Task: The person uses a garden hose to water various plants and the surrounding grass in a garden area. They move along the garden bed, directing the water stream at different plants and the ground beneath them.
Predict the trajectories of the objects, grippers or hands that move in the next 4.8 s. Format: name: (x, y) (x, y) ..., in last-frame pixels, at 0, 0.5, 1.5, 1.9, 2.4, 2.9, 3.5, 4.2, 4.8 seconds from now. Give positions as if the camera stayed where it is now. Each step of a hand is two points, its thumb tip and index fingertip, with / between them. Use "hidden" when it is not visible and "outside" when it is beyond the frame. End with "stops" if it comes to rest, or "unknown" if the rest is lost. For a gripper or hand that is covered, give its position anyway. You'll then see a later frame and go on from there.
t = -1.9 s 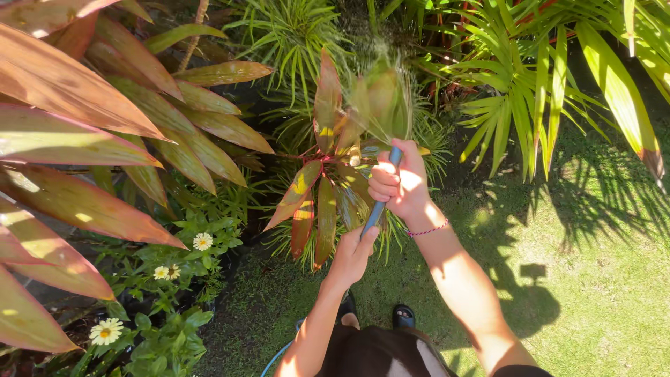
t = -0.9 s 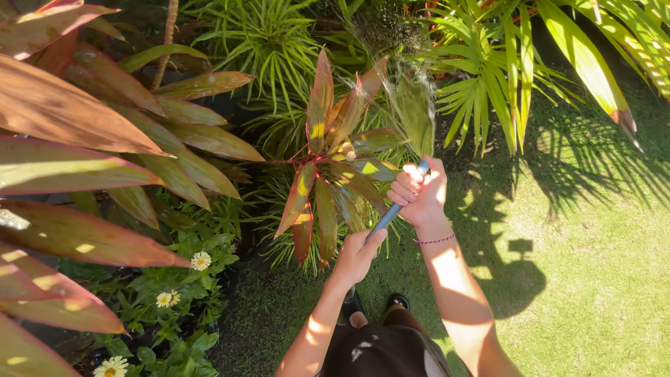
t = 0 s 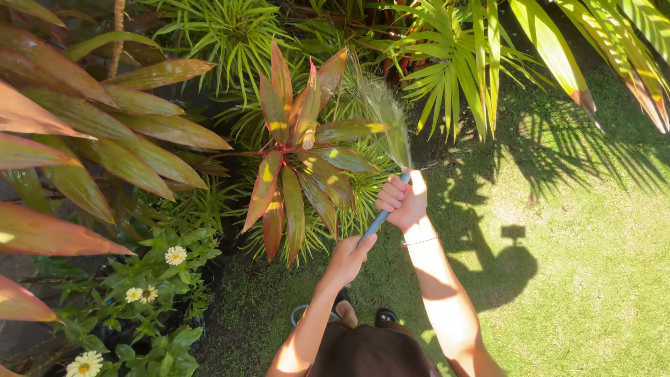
blue garden hose: (381, 217) (383, 241) (367, 254) (364, 223) (350, 198) (354, 183) (380, 150) (398, 127) (391, 124)
left hand: (373, 237)/(363, 256) (380, 258)/(371, 281) (365, 272)/(360, 294) (361, 242)/(355, 262) (346, 222)/(338, 244) (348, 205)/(341, 227) (375, 171)/(370, 195) (395, 146)/(389, 173) (386, 146)/(378, 172)
right hand: (408, 167)/(408, 191) (398, 194)/(403, 212) (378, 195)/(382, 216) (383, 158)/(384, 188) (371, 133)/(370, 163) (376, 119)/(376, 149) (407, 83)/(402, 110) (420, 54)/(422, 84) (421, 47)/(416, 81)

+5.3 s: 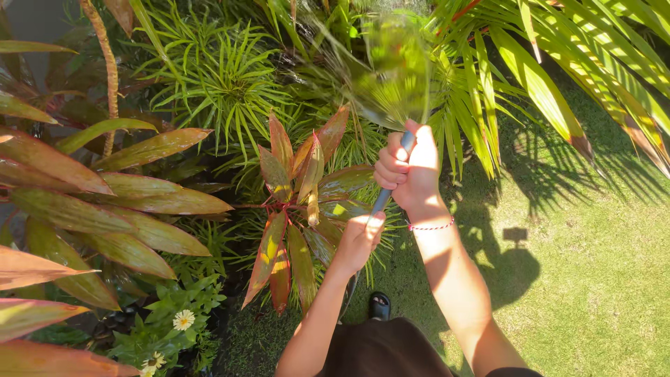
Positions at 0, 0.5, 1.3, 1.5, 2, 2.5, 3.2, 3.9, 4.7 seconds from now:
blue garden hose: (383, 197) (377, 193) (365, 188) (359, 187) (350, 196) (357, 199) (384, 160) (380, 139) (357, 136)
left hand: (380, 214)/(370, 238) (373, 210)/(368, 235) (362, 205)/(357, 227) (358, 204)/(353, 226) (349, 211)/(343, 231) (356, 216)/(349, 237) (383, 177)/(376, 200) (376, 158)/(369, 182) (360, 159)/(356, 181)
right hand: (414, 121)/(410, 160) (404, 117)/(401, 153) (389, 114)/(385, 151) (386, 113)/(380, 150) (379, 123)/(372, 160) (384, 127)/(377, 164) (411, 84)/(407, 120) (402, 67)/(400, 99) (357, 57)/(366, 90)

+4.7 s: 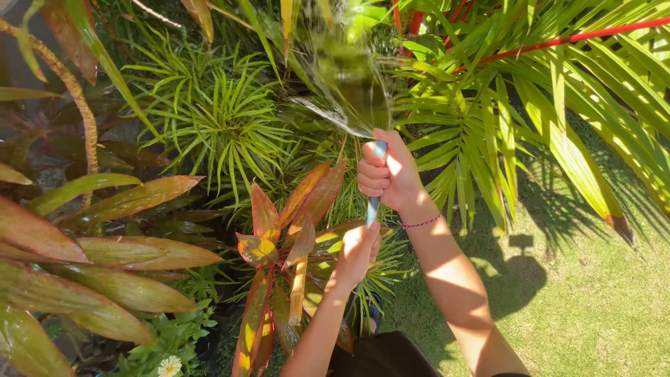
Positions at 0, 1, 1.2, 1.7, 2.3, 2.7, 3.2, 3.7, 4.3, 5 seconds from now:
blue garden hose: (374, 205) (357, 197) (363, 195) (380, 207) (380, 219) (381, 217) (393, 218) (413, 222) (415, 227) (408, 227)
left hand: (375, 224)/(368, 246) (360, 217)/(359, 240) (364, 217)/(360, 240) (376, 227)/(375, 247) (378, 240)/(373, 258) (376, 238)/(373, 258) (389, 233)/(383, 256) (407, 237)/(398, 261) (410, 243)/(399, 266) (403, 243)/(394, 266)
right hand: (380, 128)/(388, 163) (362, 118)/(371, 154) (373, 126)/(380, 154) (400, 150)/(401, 172) (394, 161)/(399, 184) (397, 159)/(400, 182) (422, 152)/(415, 181) (448, 155)/(438, 187) (445, 160)/(440, 191) (436, 162)/(430, 191)

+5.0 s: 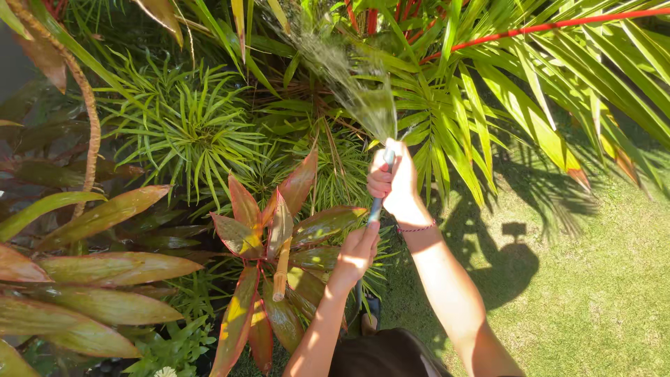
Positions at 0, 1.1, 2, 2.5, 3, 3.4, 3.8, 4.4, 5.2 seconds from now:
blue garden hose: (376, 206) (325, 196) (299, 202) (345, 192) (360, 207) (359, 209) (359, 222) (357, 225) (347, 190)
left hand: (374, 223)/(369, 247) (330, 212)/(334, 231) (315, 223)/(316, 237) (346, 211)/(346, 232) (359, 224)/(359, 245) (354, 227)/(356, 248) (354, 237)/(353, 258) (354, 239)/(353, 260) (344, 203)/(351, 217)
right hand: (393, 139)/(390, 168) (324, 121)/(331, 157) (270, 141)/(289, 163) (356, 124)/(359, 154) (372, 156)/(373, 173) (370, 155)/(372, 174) (375, 175)/(377, 192) (370, 175)/(375, 193) (365, 115)/(363, 151)

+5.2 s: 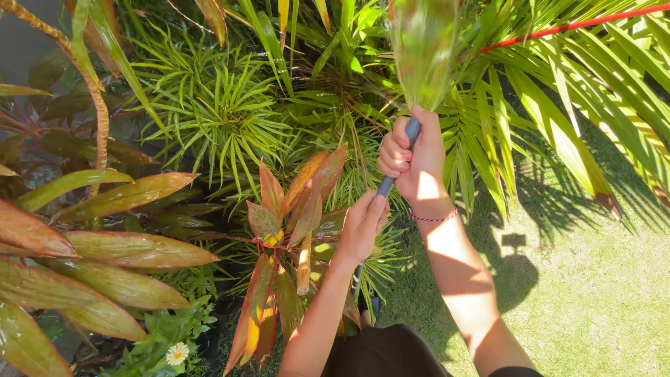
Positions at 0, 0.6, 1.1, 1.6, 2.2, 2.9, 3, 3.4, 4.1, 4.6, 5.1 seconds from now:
blue garden hose: (387, 183) (356, 187) (338, 185) (339, 182) (380, 182) (412, 190) (411, 193) (410, 196) (403, 202) (393, 212) (391, 216)
left hand: (382, 197)/(386, 212) (354, 203)/(362, 218) (339, 201)/(350, 215) (341, 198)/(350, 211) (377, 196)/(381, 213) (404, 204)/(405, 223) (403, 207)/(405, 226) (403, 208)/(404, 228) (398, 214)/(401, 234) (391, 224)/(394, 241) (391, 228)/(392, 242)
right hand: (418, 106)/(412, 144) (362, 106)/(367, 143) (331, 105)/(343, 142) (336, 103)/(344, 142) (397, 111)/(393, 144) (440, 123)/(430, 154) (435, 131)/(427, 159) (435, 130)/(426, 160) (418, 140)/(416, 166) (398, 165)/(402, 179) (399, 171)/(404, 188)

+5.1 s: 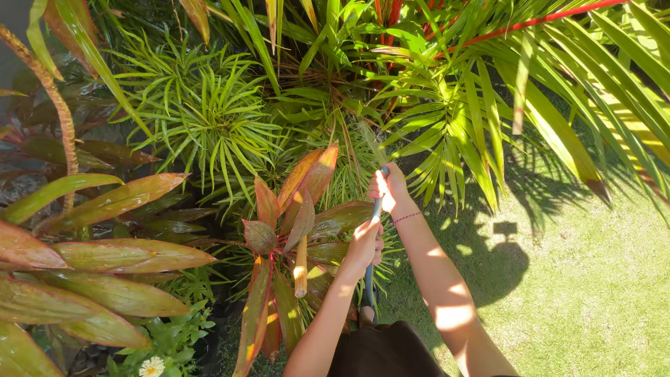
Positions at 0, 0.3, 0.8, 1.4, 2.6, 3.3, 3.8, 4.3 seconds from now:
blue garden hose: (377, 208) (378, 206) (385, 201) (394, 196) (389, 195) (391, 193) (396, 189) (381, 202)
left hand: (377, 220)/(378, 234) (377, 216)/(379, 231) (381, 216)/(382, 234) (389, 211)/(389, 226) (386, 210)/(387, 228) (387, 207)/(388, 226) (390, 202)/(390, 220) (381, 214)/(381, 230)
right hand: (384, 163)/(389, 179) (387, 155)/(390, 172) (406, 133)/(401, 163) (426, 125)/(417, 160) (409, 123)/(403, 154) (410, 124)/(405, 153) (425, 117)/(416, 149) (394, 148)/(392, 167)

